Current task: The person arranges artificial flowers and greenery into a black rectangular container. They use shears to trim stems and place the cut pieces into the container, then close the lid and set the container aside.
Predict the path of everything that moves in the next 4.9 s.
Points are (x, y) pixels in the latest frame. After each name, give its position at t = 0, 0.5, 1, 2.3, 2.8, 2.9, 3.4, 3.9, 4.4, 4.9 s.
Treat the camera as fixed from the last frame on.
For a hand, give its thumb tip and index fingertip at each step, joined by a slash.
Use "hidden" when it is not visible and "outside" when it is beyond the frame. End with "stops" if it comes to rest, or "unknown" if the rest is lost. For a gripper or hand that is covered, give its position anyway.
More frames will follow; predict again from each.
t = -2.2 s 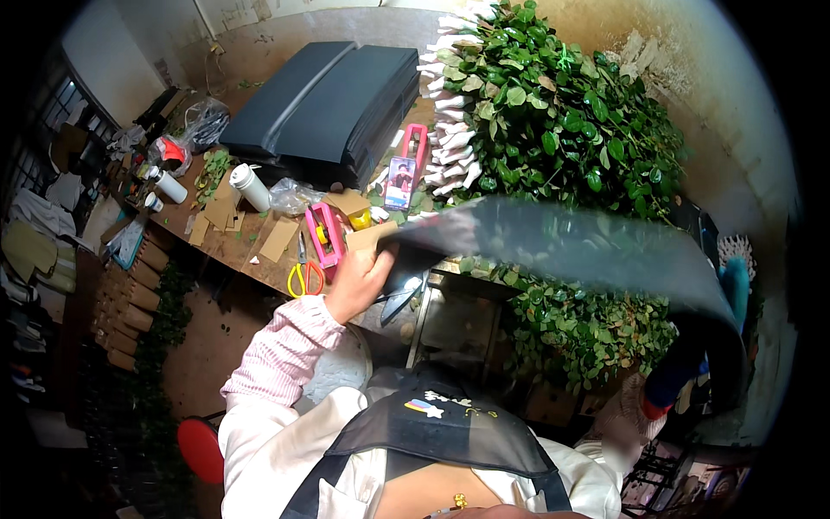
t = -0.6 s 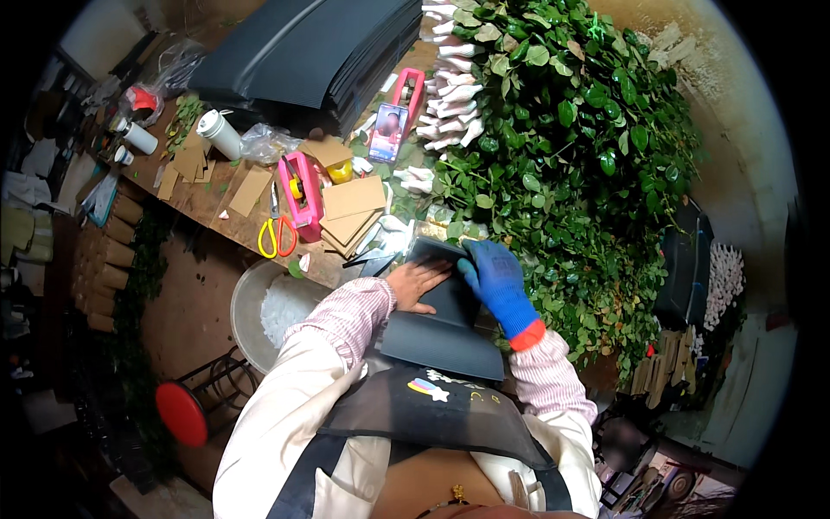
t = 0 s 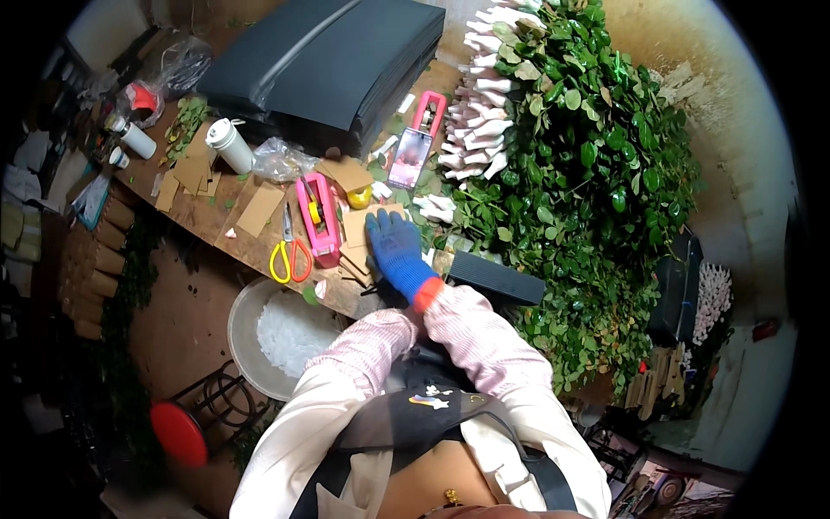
black corrugated sheet: (486, 283) (499, 288) (469, 304) (491, 293) stops
brown cardboard piece: (363, 223) (408, 272) (449, 316) (466, 312) (471, 308) stops
rose stem with sleeved bud: hidden hidden hidden hidden (537, 232) (537, 241) (528, 309) (504, 353) stops
rose stem with sleeved bud: hidden hidden hidden hidden hidden hidden hidden hidden (616, 262) (513, 327)
left hand: (452, 328)/(465, 295) (455, 332)/(467, 303) (422, 329)/(433, 299) (421, 337)/(435, 323) (418, 337)/(431, 324) (421, 336)/(433, 324) (428, 341)/(438, 311) (427, 340)/(432, 328) (425, 340)/(430, 327) (424, 341)/(431, 286)
right hand: (373, 253)/(373, 223) (408, 264)/(401, 247) (452, 316)/(452, 323) (496, 319)/(489, 324) (548, 264)/(551, 246) (560, 273)/(559, 256) (573, 344)/(575, 330) (548, 337)/(553, 324) (590, 319)/(595, 307) (526, 339)/(522, 327)

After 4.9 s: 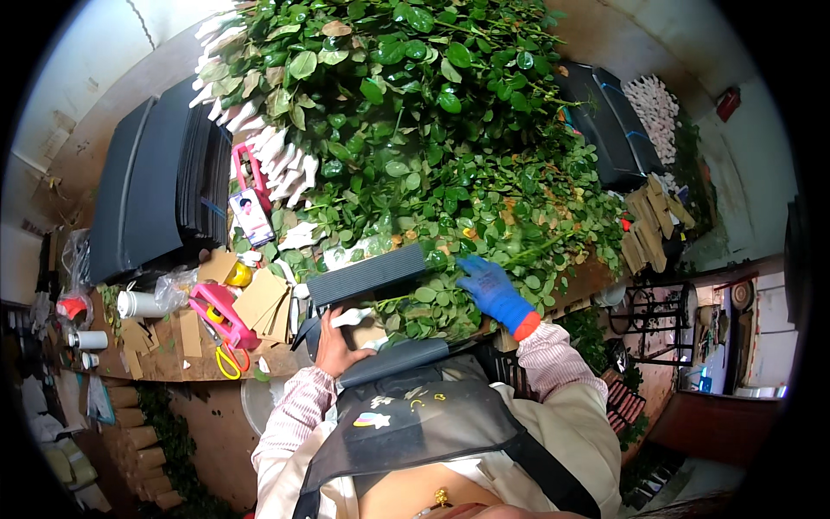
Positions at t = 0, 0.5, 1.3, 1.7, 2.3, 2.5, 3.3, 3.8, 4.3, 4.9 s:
rose stem with sleeved bud: (441, 293) (443, 312) (444, 309) (444, 309) hidden hidden hidden hidden hidden hidden
leafy rose stem: hidden hidden (430, 119) (534, 279) hidden hidden hidden hidden hidden hidden
rose stem with sleeved bud: hidden hidden hidden hidden hidden hidden (382, 122) (397, 177) (445, 302) (451, 305)
left hand: (373, 353)/(343, 305) (376, 355)/(376, 329) (379, 356)/(382, 332) (376, 353)/(380, 332) (377, 352)/(380, 327) (375, 352)/(379, 327) (375, 353)/(378, 329) (370, 341)/(375, 327) (374, 337)/(369, 311) (369, 322)/(367, 316)
right hand: (472, 290)/(461, 282) (476, 311)/(471, 300) (489, 161)/(476, 139) (630, 263)/(623, 249) (467, 218)/(462, 195) (418, 107)/(412, 81) (440, 107)/(422, 91) (485, 201)/(459, 173) (482, 291)/(466, 284) (414, 114)/(402, 105)

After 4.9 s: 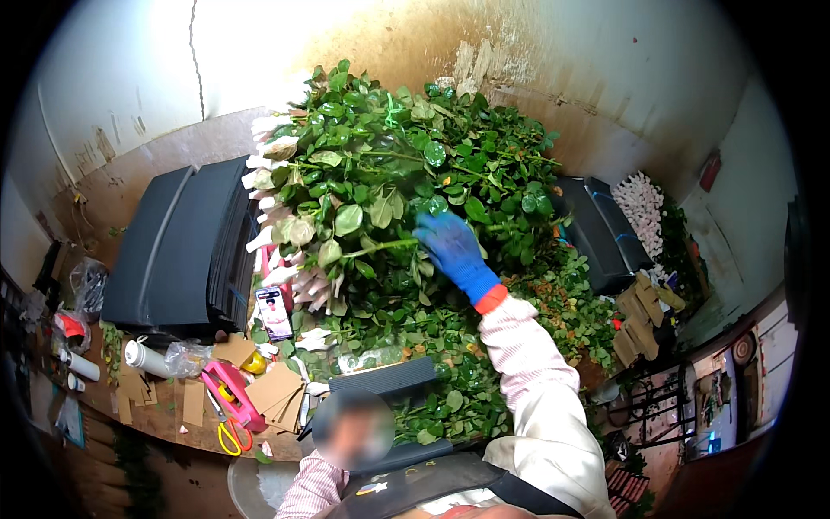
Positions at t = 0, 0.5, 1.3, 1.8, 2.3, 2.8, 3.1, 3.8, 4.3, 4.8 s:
rose stem with sleeved bud: (396, 244) (447, 385) (448, 403) (448, 403) (448, 403) (448, 403) (448, 403) (448, 403) hidden hidden
rose stem with sleeved bud: hidden hidden (403, 172) (436, 248) (413, 263) (446, 324) (446, 324) hidden hidden hidden
rose stem with brownish leaves: hidden hidden hidden hidden hidden (441, 252) (443, 304) (388, 336) (420, 376) (423, 398)
right hand: (431, 242)/(422, 234) (488, 373)/(470, 369) (473, 205)/(468, 184) (539, 273)/(534, 251) (459, 290)/(460, 262) (490, 279)/(483, 271) (503, 298)/(494, 288) (466, 321)/(450, 310) (495, 362)/(481, 354) (422, 406)/(420, 389)

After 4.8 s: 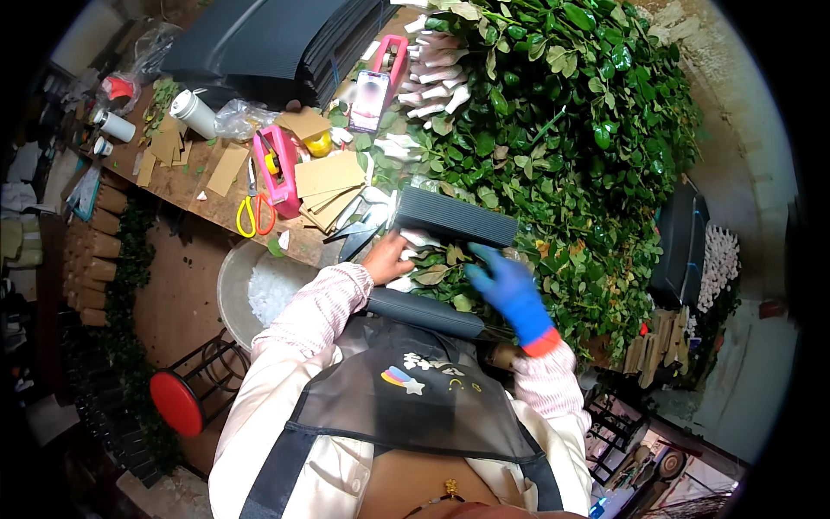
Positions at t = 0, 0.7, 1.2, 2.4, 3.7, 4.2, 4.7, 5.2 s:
rose stem with brownish leaves: (469, 263) (501, 269) (496, 277) (496, 276) (491, 270) stops
white mesh bud sleeves: (412, 247) (415, 249) (400, 259) (364, 282) (374, 301) (265, 277) hidden hidden
left hand: (412, 263)/(412, 247) (403, 239)/(402, 242) (397, 244)/(391, 241) (384, 265)/(371, 266) (385, 276)/(382, 285) (280, 292)/(274, 289) (405, 291)/(400, 246) (403, 289)/(399, 263)
right hand: (472, 270)/(477, 252) (448, 259)/(457, 248) (443, 263)/(451, 256) (433, 277)/(450, 258) (426, 292)/(430, 287) (422, 291)/(431, 289) (422, 293)/(428, 292) (415, 287)/(422, 280)

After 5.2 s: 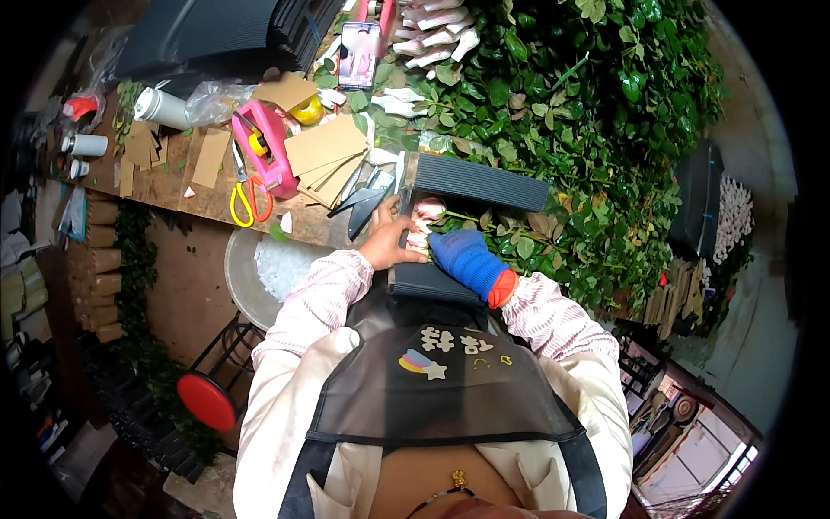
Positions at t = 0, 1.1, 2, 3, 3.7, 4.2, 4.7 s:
black corrugated sheet: hidden hidden hidden outside outside (571, 113) (474, 149)
left hand: (421, 256)/(412, 228) (426, 233)/(417, 220) (427, 221)/(414, 201) (409, 210)/(395, 187) (219, 10)/outside (407, 218)/(392, 199) (402, 220)/(395, 227)
right hand: (433, 252)/(439, 243) (447, 226)/(452, 212) (445, 221)/(442, 206) (451, 228)/(447, 199) (452, 249)/(454, 217) (517, 239)/(517, 229) (503, 254)/(510, 246)

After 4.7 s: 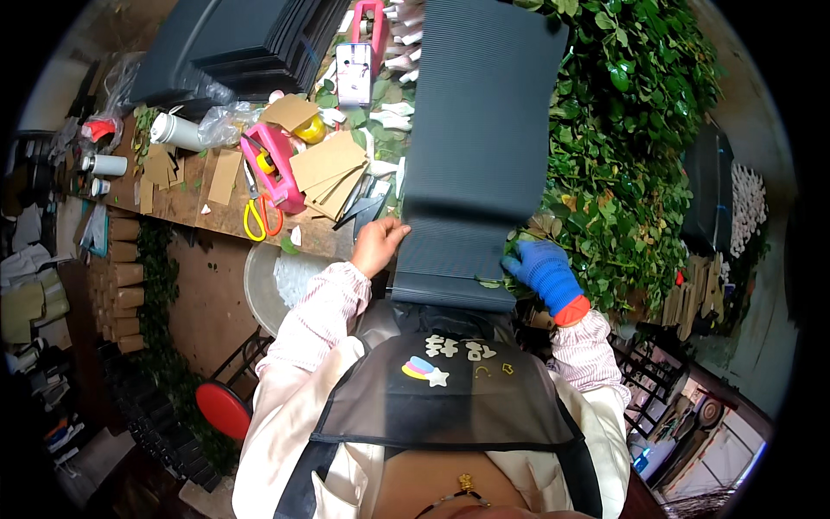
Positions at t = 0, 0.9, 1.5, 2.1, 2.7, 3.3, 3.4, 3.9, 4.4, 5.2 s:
black corrugated sheet: (473, 156) (471, 188) (478, 168) (474, 167) (473, 174) (479, 179) stops
brown cardboard piece: (327, 160) (327, 160) (327, 160) (321, 161) (446, 236) (434, 235) (436, 236) (438, 241) (438, 241) hidden
left hand: (407, 229)/(401, 237) (441, 268)/(451, 228) (446, 268)/(461, 223) (450, 269)/(462, 226) (441, 254)/(449, 234) (406, 246)/(413, 221) (424, 249)/(432, 237) (426, 250)/(429, 238) (421, 254)/(424, 241) (416, 266)/(418, 238)
right hand: (507, 260)/(515, 252) (437, 260)/(432, 239) (375, 202)/(368, 168) (343, 175)/(336, 168) (462, 232)/(467, 239) (449, 232)/(459, 243) (449, 231)/(462, 240) (544, 158)/(553, 134) (529, 211)/(533, 207) (573, 244)/(572, 230)

